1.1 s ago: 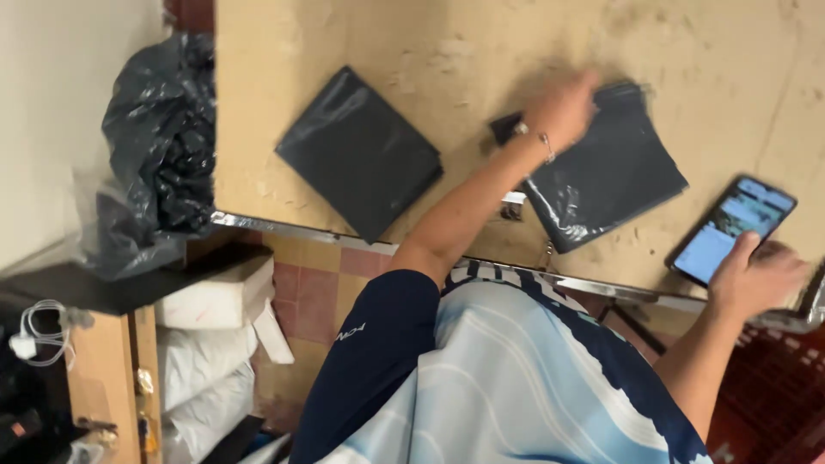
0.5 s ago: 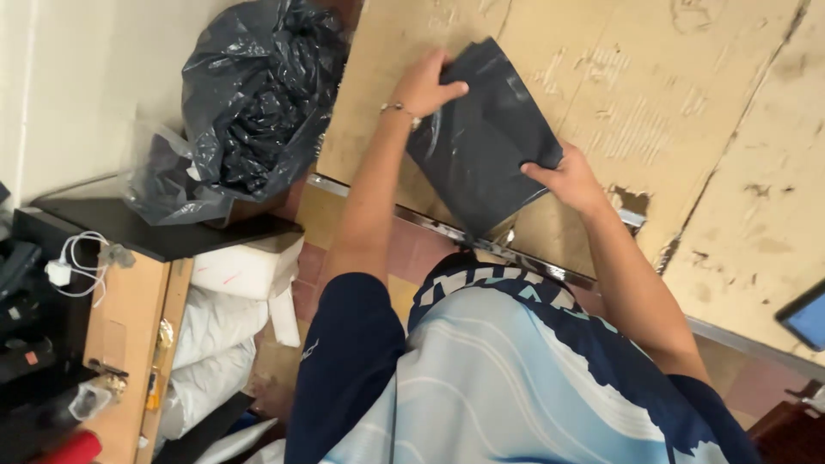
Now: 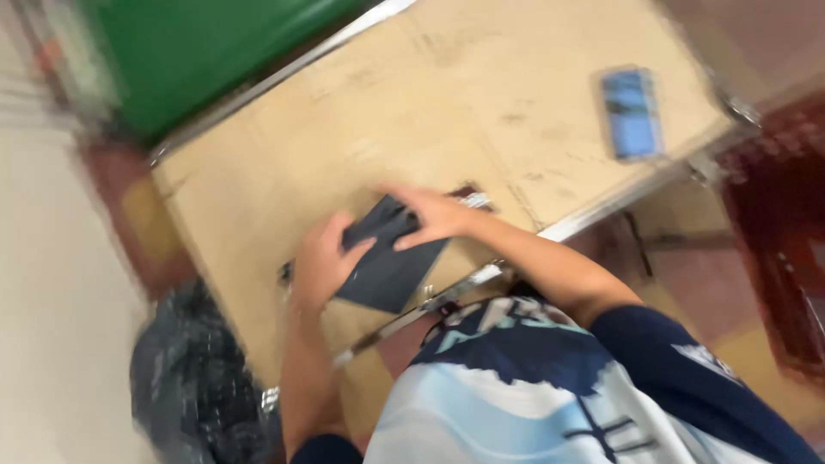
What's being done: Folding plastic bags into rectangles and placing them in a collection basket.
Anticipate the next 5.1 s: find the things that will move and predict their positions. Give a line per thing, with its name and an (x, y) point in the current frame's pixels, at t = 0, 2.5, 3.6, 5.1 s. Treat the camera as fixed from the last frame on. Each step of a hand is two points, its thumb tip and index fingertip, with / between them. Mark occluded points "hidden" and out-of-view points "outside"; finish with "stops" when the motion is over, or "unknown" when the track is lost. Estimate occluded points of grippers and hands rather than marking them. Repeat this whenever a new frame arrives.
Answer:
black plastic bag: (384, 258) outside hidden hidden
left hand: (373, 241)/(354, 219) (400, 198)/(388, 188) (307, 206)/(306, 207) (212, 114)/(231, 110)
right hand: (399, 245)/(386, 186) outside (448, 113)/(456, 103) (409, 4)/(411, 21)

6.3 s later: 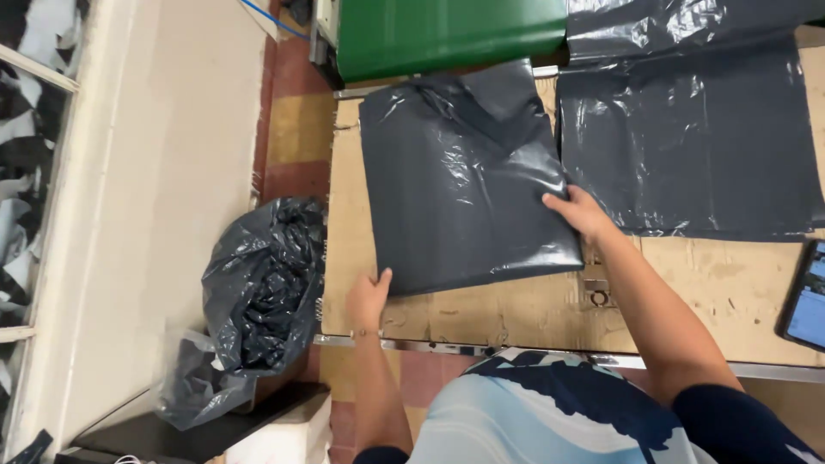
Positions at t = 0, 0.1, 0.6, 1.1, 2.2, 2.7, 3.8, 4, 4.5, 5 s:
black plastic bag: (464, 180) (462, 176) (456, 166) (468, 163) (473, 246) (467, 247) (446, 263) stops
black plastic bag: (690, 122) (690, 122) (690, 122) (690, 122) (690, 122) (690, 122) (665, 175) (682, 150) (693, 123) (695, 81)
left hand: (390, 271)/(375, 281) (390, 284)/(383, 293) (457, 220)/(436, 196) (482, 207)/(468, 184) (452, 233)/(435, 206) (412, 311)/(407, 309) (520, 245)/(518, 213) (633, 259)/(626, 213) (599, 223)/(610, 206) (612, 217)/(609, 216)
right hand: (540, 200)/(551, 194) (545, 213)/(553, 206) (506, 218)/(506, 202) (498, 115)/(514, 66) (447, 252)/(454, 212) (438, 313)/(431, 275) (764, 198)/(815, 196) (752, 202)/(820, 198) (807, 147)/outside (767, 200)/(785, 196)

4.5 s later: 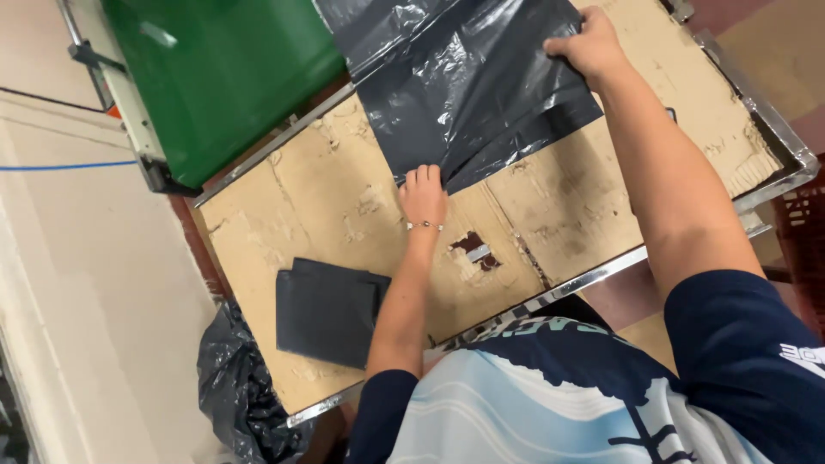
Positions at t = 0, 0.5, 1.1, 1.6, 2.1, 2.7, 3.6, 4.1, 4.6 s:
black plastic bag: (458, 71) (436, 37) (467, 192) (457, 145) (453, 138) (479, 185) (517, 195) (541, 176) (526, 206)
left hand: (444, 191)/(438, 175) (451, 181)/(449, 180) (402, 304)/(393, 292) (348, 152)/(347, 155) (428, 149)/(405, 133) (347, 199)/(375, 195) (487, 216)/(492, 218) (487, 166)/(465, 167) (409, 267)/(392, 246)
right hand: (546, 46)/(567, 23) (548, 104)/(566, 89) (682, 192)/(675, 162) (474, 39)/(486, 25) (475, 46)/(491, 20) (560, 147)/(549, 149) (530, 267)/(525, 264) (583, 207)/(575, 212) (551, 202)/(550, 184)

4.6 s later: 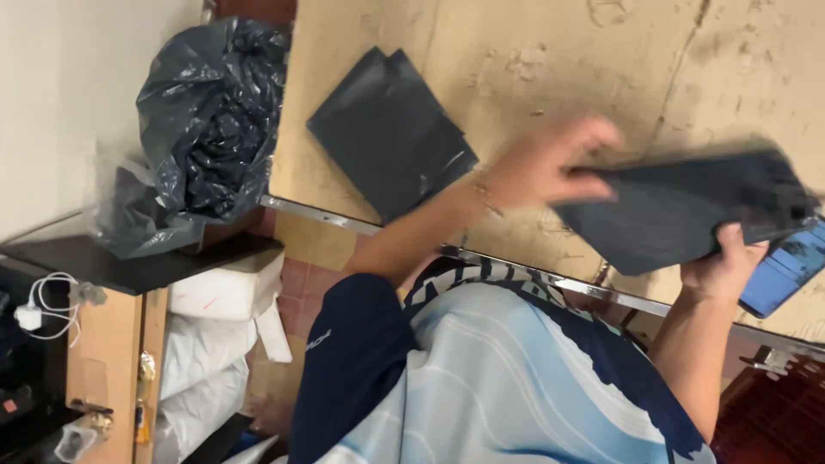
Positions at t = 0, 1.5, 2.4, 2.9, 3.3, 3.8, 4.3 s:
smartphone: (786, 268) (786, 268) (786, 268) (786, 268) (786, 268) (766, 262) (758, 268)
black plastic bag: (683, 209) (409, 133) (699, 253) outside outside stops
left hand: (599, 176)/(597, 139) (371, 110)/(351, 71) (658, 239)/(679, 190) (684, 206)/(698, 193) (716, 285)/(752, 265) (727, 266)/(768, 257) (718, 303)/(773, 245)
right hand: (705, 225)/(717, 208) (386, 217)/(384, 176) (735, 320)/(739, 308) outside (741, 309)/outside (735, 293)/outside outside/(806, 279)

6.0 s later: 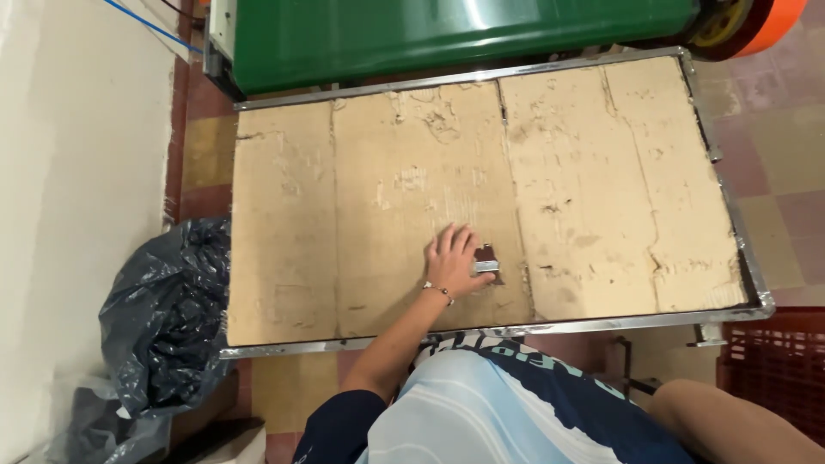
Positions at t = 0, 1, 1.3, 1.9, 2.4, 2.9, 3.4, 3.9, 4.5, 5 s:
smartphone: hidden hidden (723, 272) (645, 282) stops
black plastic bag: hidden hidden hidden outside (337, 34) (300, 247) (345, 205) (356, 190) (349, 220) (347, 242)
black plastic bag: hidden hidden hidden outside (530, 12) (512, 135) stops
left hand: (497, 278)/(476, 236) (459, 230)/(453, 215) (422, 178)/(418, 171) (345, 99)/(355, 106) (311, 127)/(314, 152) (248, 379)/(216, 376) (272, 252)/(244, 248) (384, 221)/(372, 194) (252, 200)/(304, 201) (311, 302)/(297, 279)

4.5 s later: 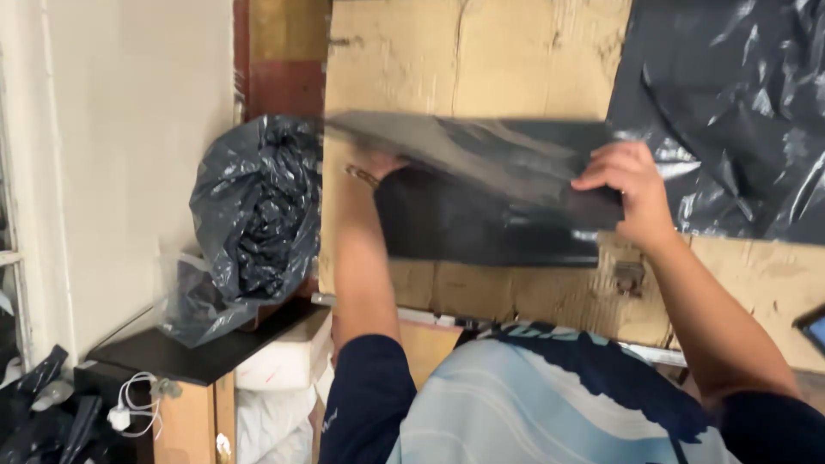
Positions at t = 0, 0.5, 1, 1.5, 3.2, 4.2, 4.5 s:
black plastic bag: (490, 191) (478, 206) (495, 271) (456, 242) (437, 216) stops
black plastic bag: (728, 116) (728, 116) (728, 116) (728, 116) outside (731, 135) (735, 124)
left hand: (351, 115)/(411, 121) (410, 248)/(397, 221) (446, 241)/(457, 259) (418, 194)/(402, 154) (636, 191)/(648, 182) outside/(602, 3) (621, 32)/outside
right hand: (573, 193)/(577, 184) (558, 271)/(550, 231) (488, 316)/(480, 308) (782, 239)/(790, 232) unknown

